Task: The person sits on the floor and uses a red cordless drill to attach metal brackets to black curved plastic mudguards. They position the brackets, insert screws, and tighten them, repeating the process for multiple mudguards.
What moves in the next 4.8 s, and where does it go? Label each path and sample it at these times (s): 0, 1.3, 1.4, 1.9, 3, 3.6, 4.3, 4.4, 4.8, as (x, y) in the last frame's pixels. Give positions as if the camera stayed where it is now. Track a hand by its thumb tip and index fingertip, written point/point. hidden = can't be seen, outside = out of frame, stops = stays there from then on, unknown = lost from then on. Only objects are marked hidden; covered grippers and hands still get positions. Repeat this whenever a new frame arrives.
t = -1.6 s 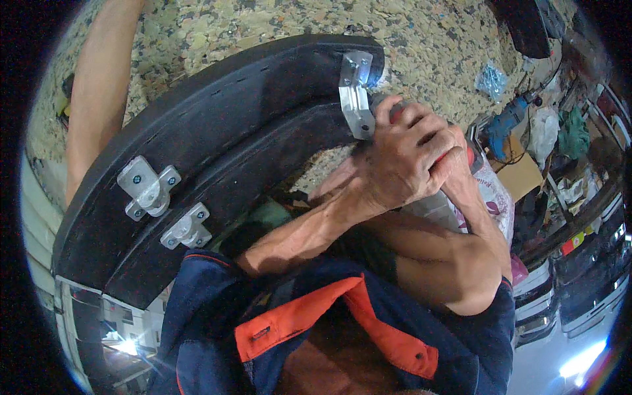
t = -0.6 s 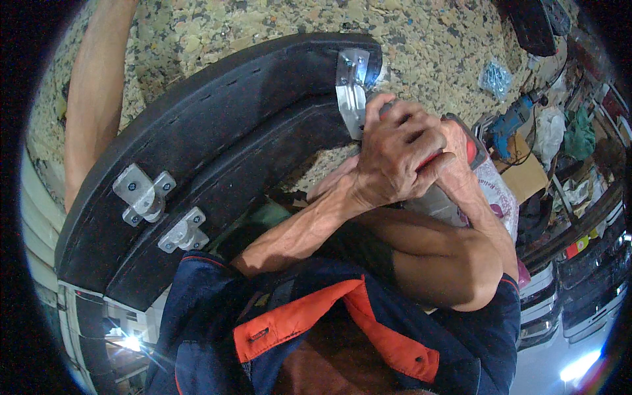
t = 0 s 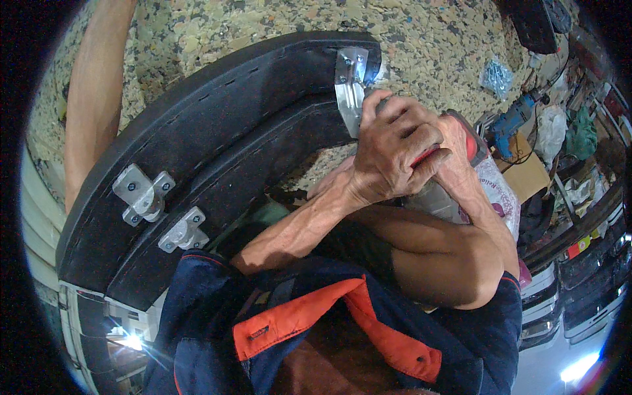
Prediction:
red cordless drill: (425, 133) (422, 121) (430, 111) (421, 84) (434, 79) (472, 162) (438, 110) (436, 106) (446, 89)
left hand: (447, 156)/(437, 140) (419, 117)/(391, 71) (435, 104)/(405, 63) (468, 86)/(453, 86) (461, 86)/(444, 81) (471, 200)/(446, 122) (448, 149)/(402, 66) (448, 144)/(398, 62) (480, 108)/(456, 88)
right hand: (403, 141)/(406, 128) (411, 140)/(411, 118) (419, 138)/(418, 117) (421, 129)/(417, 105) (423, 116)/(417, 92) (433, 148)/(434, 132) (417, 119)/(411, 96) (415, 117)/(408, 91) (430, 113)/(436, 95)

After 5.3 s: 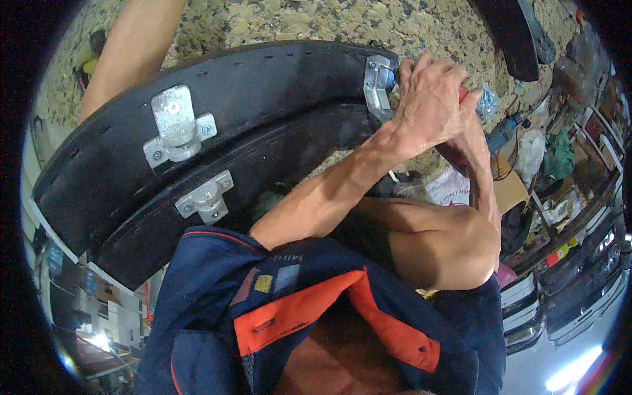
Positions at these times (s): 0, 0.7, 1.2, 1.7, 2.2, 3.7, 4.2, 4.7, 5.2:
red cordless drill: (449, 94) (437, 132) (434, 124) (424, 130) (418, 129) (447, 150) (446, 160) (436, 165) (451, 173)
black curved mudguard: (207, 101) (207, 101) (207, 101) (207, 101) (207, 101) (310, 104) (515, 82) hidden hidden
left hand: (476, 97)/(456, 85) (453, 149)/(425, 99) (452, 141)/(425, 94) (437, 149)/(408, 93) (427, 153)/(406, 101) (235, 110)/(290, 26) (416, 20)/(483, 7) unknown
right hand: (428, 111)/(438, 98) (422, 148)/(427, 128) (422, 149)/(424, 129) (421, 135)/(428, 119) (411, 137)/(416, 117) (439, 129)/(447, 127) (439, 139)/(445, 134) (424, 151)/(429, 147) (443, 152)/(445, 150)

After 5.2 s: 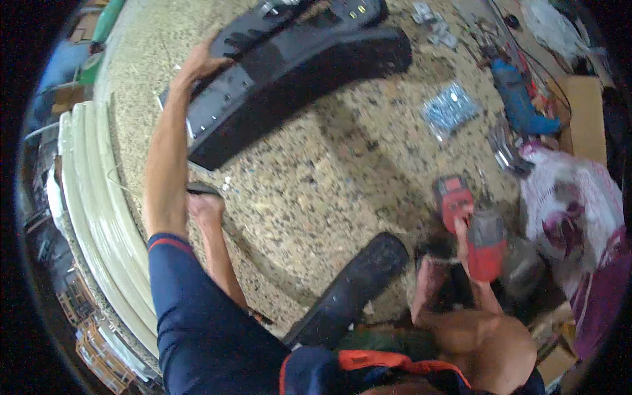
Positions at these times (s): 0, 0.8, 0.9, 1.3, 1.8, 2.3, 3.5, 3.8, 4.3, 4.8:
red cordless drill: (476, 232) (464, 226) (464, 226) (466, 204) (276, 210) (292, 205) stops
black curved mudguard: (237, 38) (205, 103) stops
black curved mudguard: (346, 294) (346, 294) (346, 294) (346, 294) (346, 294) (318, 323) (321, 314) (319, 317) stops
metal angle bracket: (509, 153) (509, 153) (509, 153) (513, 152) (422, 241) (388, 266) (377, 251) (376, 250) (379, 248) (380, 257)
small silver screw: hidden hidden hidden hidden hidden hidden (465, 106) (438, 209) (396, 252) (399, 267)
left hand: (228, 60)/(217, 29) (377, 303)/(358, 276) (404, 292)/(375, 250) (477, 251)/(445, 221) (254, 235)/(259, 216) (374, 270)/(371, 246) (364, 252)/(359, 245) (362, 247)/(358, 241) (366, 247)/(362, 241) (372, 254)/(367, 247)
right hand: (457, 219)/(461, 213) (529, 203)/(529, 190) (524, 167)/(521, 154) (519, 144)/(523, 132) (429, 231)/(425, 217) (389, 249)/(388, 242) (464, 116)/(465, 120) (439, 211)/(436, 203) (401, 253)/(400, 244) (402, 268)/(402, 261)

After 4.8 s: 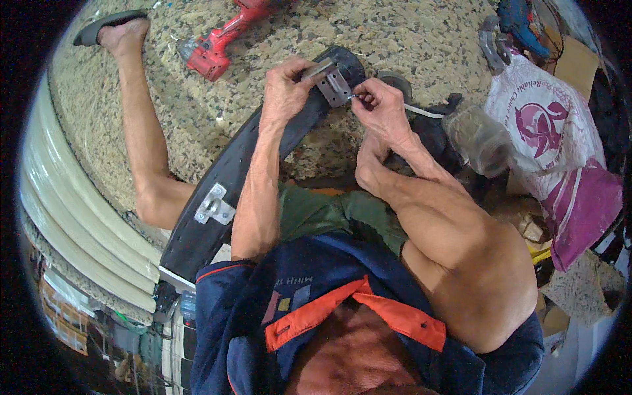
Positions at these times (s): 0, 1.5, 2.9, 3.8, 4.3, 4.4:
small silver screw: (352, 97) (345, 84) hidden hidden hidden hidden
right hand: (355, 99)/(356, 90) (344, 89)/(351, 86) outside (350, 66)/(345, 55) (343, 77)/(339, 69) (344, 77)/(340, 69)

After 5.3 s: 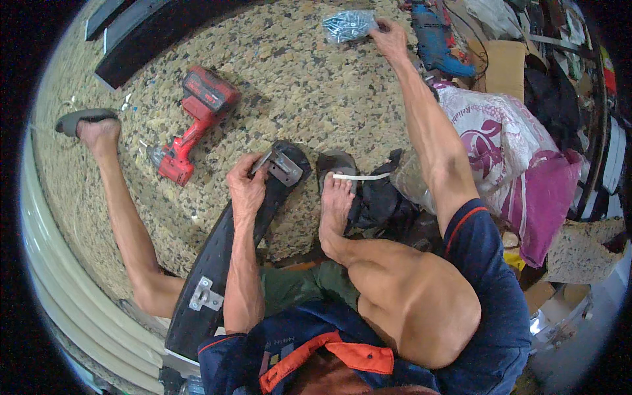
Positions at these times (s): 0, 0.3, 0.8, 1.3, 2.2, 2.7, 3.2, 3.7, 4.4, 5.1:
metal angle bracket: (280, 166) (283, 164) (284, 164) (277, 153) (269, 162) (282, 166) stops
small silver screw: hidden hidden (295, 157) hidden hidden hidden (275, 167) stops
small silver screw: hidden hidden hidden hidden hidden hidden (303, 165) (290, 177) stops
right hand: (370, 32)/(375, 18) (369, 32)/(373, 19) (293, 158)/(288, 151) (280, 169)/(284, 167) (278, 182)/(280, 178) (325, 23)/(323, 19) (305, 157)/(305, 152) (298, 186)/(295, 183) (303, 186)/(301, 182) (294, 185)/(293, 177)

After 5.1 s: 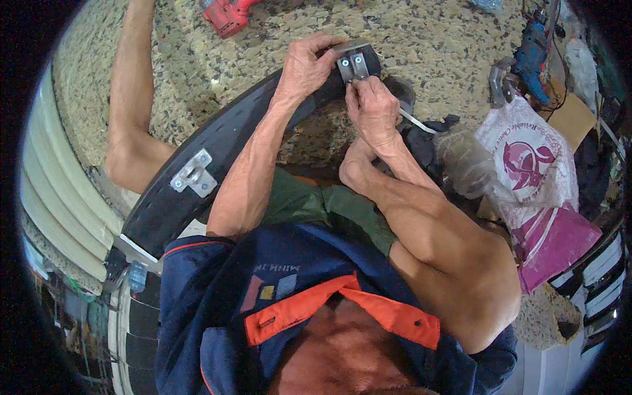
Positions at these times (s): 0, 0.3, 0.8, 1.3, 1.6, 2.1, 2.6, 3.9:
red cordless drill: (229, 14) (229, 14) outside outside (505, 101) (415, 95) (406, 76) (400, 72)
left hand: (337, 50)/(341, 43) (334, 52)/(341, 42) (337, 57)/(348, 43) (344, 54)/(349, 38) (348, 51)/(351, 35) (348, 51)/(354, 35) (349, 50)/(356, 35) (343, 48)/(347, 31)
right hand: (350, 91)/(354, 83) (345, 75)/(349, 67) outside outside (462, 108)/(470, 86) (398, 112)/(399, 92) (392, 97)/(388, 72) (390, 88)/(382, 64)

